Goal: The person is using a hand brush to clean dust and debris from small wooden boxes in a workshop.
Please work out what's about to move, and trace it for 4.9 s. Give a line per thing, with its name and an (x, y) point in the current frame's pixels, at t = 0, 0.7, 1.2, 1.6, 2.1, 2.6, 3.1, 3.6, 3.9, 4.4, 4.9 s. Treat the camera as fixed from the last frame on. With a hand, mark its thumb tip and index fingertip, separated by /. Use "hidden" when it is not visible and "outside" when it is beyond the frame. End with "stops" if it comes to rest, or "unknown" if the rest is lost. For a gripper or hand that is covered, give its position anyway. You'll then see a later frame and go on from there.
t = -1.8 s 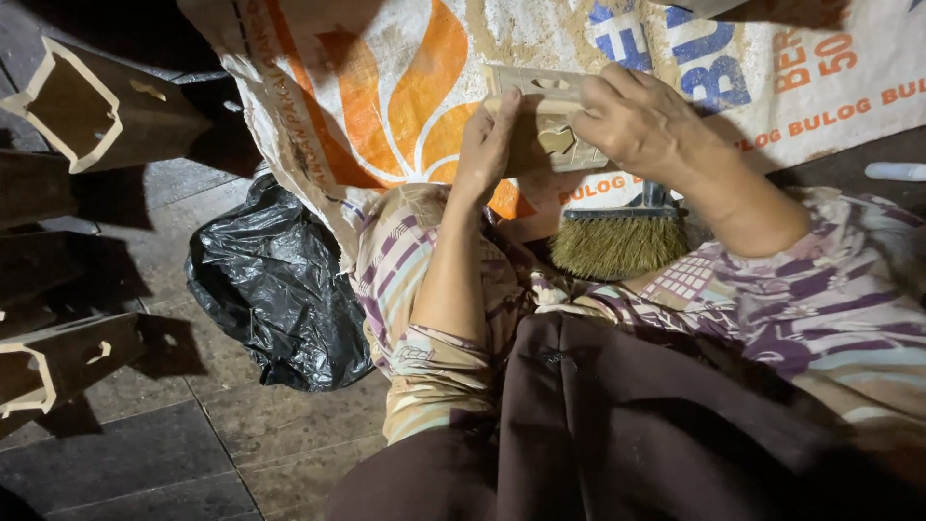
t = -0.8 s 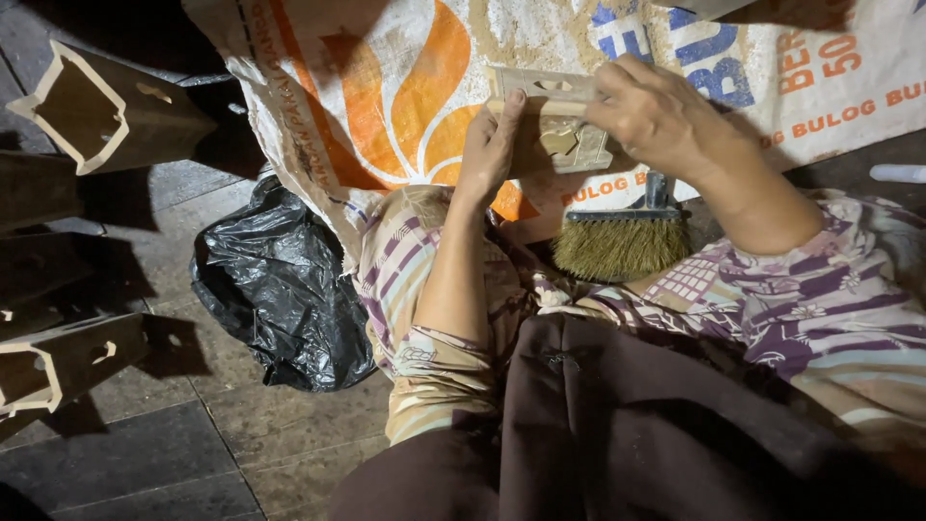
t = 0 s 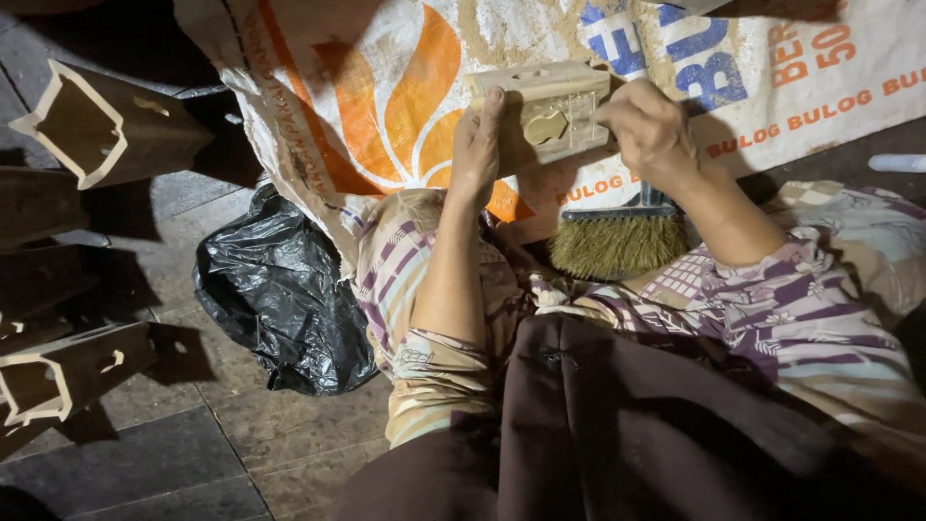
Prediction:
carved wooden box with cutouts: (541, 114) (523, 99) (529, 93) (527, 98) (532, 92) (537, 91) (542, 90) (544, 91) (541, 88) (543, 85) (532, 97)
small thin metal carving tool: (590, 117) (601, 109) (580, 82) (589, 110) (564, 103) (535, 95) (532, 98) (539, 138) (508, 104) (510, 117) (589, 124)
left hand: (497, 91)/(526, 117) (473, 91)/(484, 125) (494, 100)/(497, 120) (486, 99)/(497, 106) (439, 97)/(492, 122) (444, 112)/(493, 123) (443, 113)/(506, 148) (428, 116)/(504, 101) (435, 111)/(503, 109) (445, 114)/(520, 119) (517, 109)/(505, 91)
right hand: (616, 100)/(592, 118) (618, 99)/(614, 101) (589, 70)/(586, 81) (603, 94)/(599, 104) (567, 135)/(562, 133) (551, 104)/(540, 99) (551, 105)/(527, 97) (553, 142)/(539, 136) (529, 114)/(517, 105) (534, 125)/(519, 124) (605, 128)/(594, 122)

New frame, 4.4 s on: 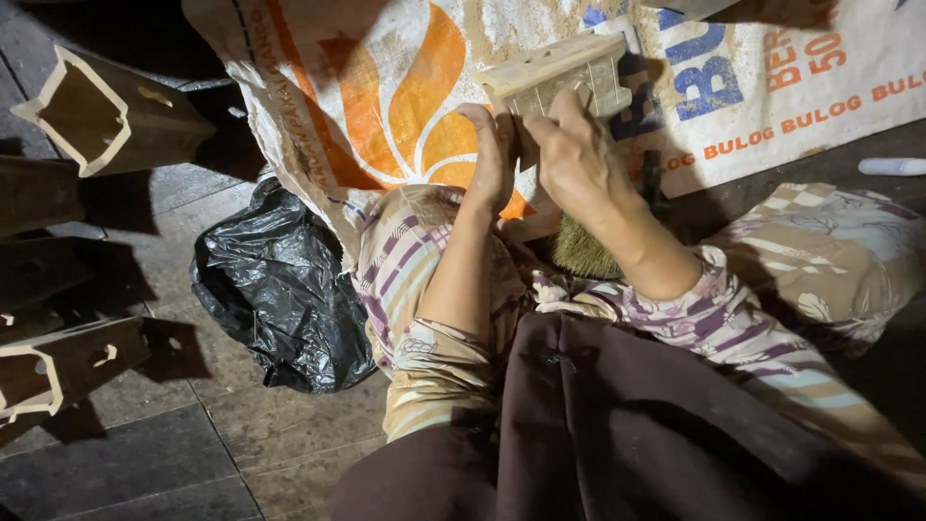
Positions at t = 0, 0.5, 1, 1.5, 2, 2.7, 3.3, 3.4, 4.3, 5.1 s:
carved wooden box with cutouts: (556, 87) (544, 99) (551, 95) (552, 91) (549, 106) (552, 109) (549, 102) stops
small thin metal carving tool: (521, 119) (599, 127) (592, 86) (586, 98) (633, 120) (555, 116) (539, 114) (549, 133) (584, 80) (583, 131)
left hand: (458, 113)/(531, 120) (529, 110)/(516, 92) (541, 107)/(523, 86) (540, 105)/(526, 82) (459, 90)/(492, 101) (482, 85)/(516, 87) (508, 84)/(529, 101) (508, 84)/(526, 102) (512, 88)/(530, 93) (442, 74)/(523, 79)
right hand: (544, 127)/(529, 125) (614, 132)/(603, 126) (602, 93)/(599, 83) (598, 104)/(587, 99) (641, 136)/(630, 128) (570, 125)/(563, 114) (551, 121)/(537, 113) (556, 136)/(545, 133) (596, 91)/(588, 79) (592, 143)/(581, 131)

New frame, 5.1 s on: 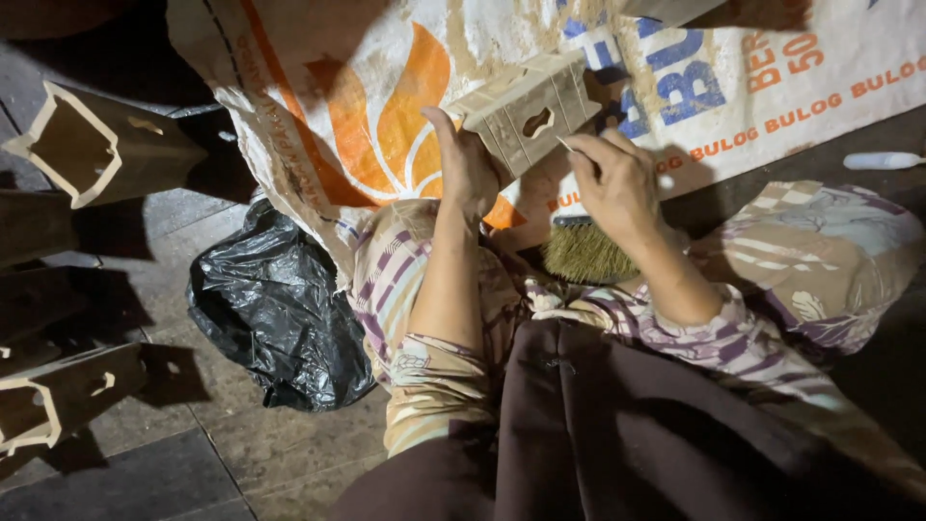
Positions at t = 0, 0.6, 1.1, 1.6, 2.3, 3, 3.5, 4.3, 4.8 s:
carved wooden box with cutouts: (528, 113) (527, 107) (533, 115) (551, 124) (536, 125) (535, 119) (533, 123) (541, 117) (537, 131)
small thin metal carving tool: (564, 142) (493, 123) (521, 176) (605, 142) (573, 108) (573, 133) (530, 119) (580, 126) (613, 131)
left hand: (420, 95)/(502, 95) (426, 108)/(498, 103) (470, 99)/(511, 97) (456, 103)/(488, 115) (476, 106)/(502, 110) (477, 108)/(489, 108) (449, 114)/(495, 124) (502, 119)/(513, 111) (459, 121)/(493, 119)
right hand: (574, 153)/(562, 142) (508, 131)/(492, 119) (540, 177)/(526, 176) (606, 145)/(607, 142) (581, 118)/(579, 104) (580, 126)/(575, 138) (544, 124)/(537, 117) (541, 136)/(535, 136) (617, 138)/(609, 132)

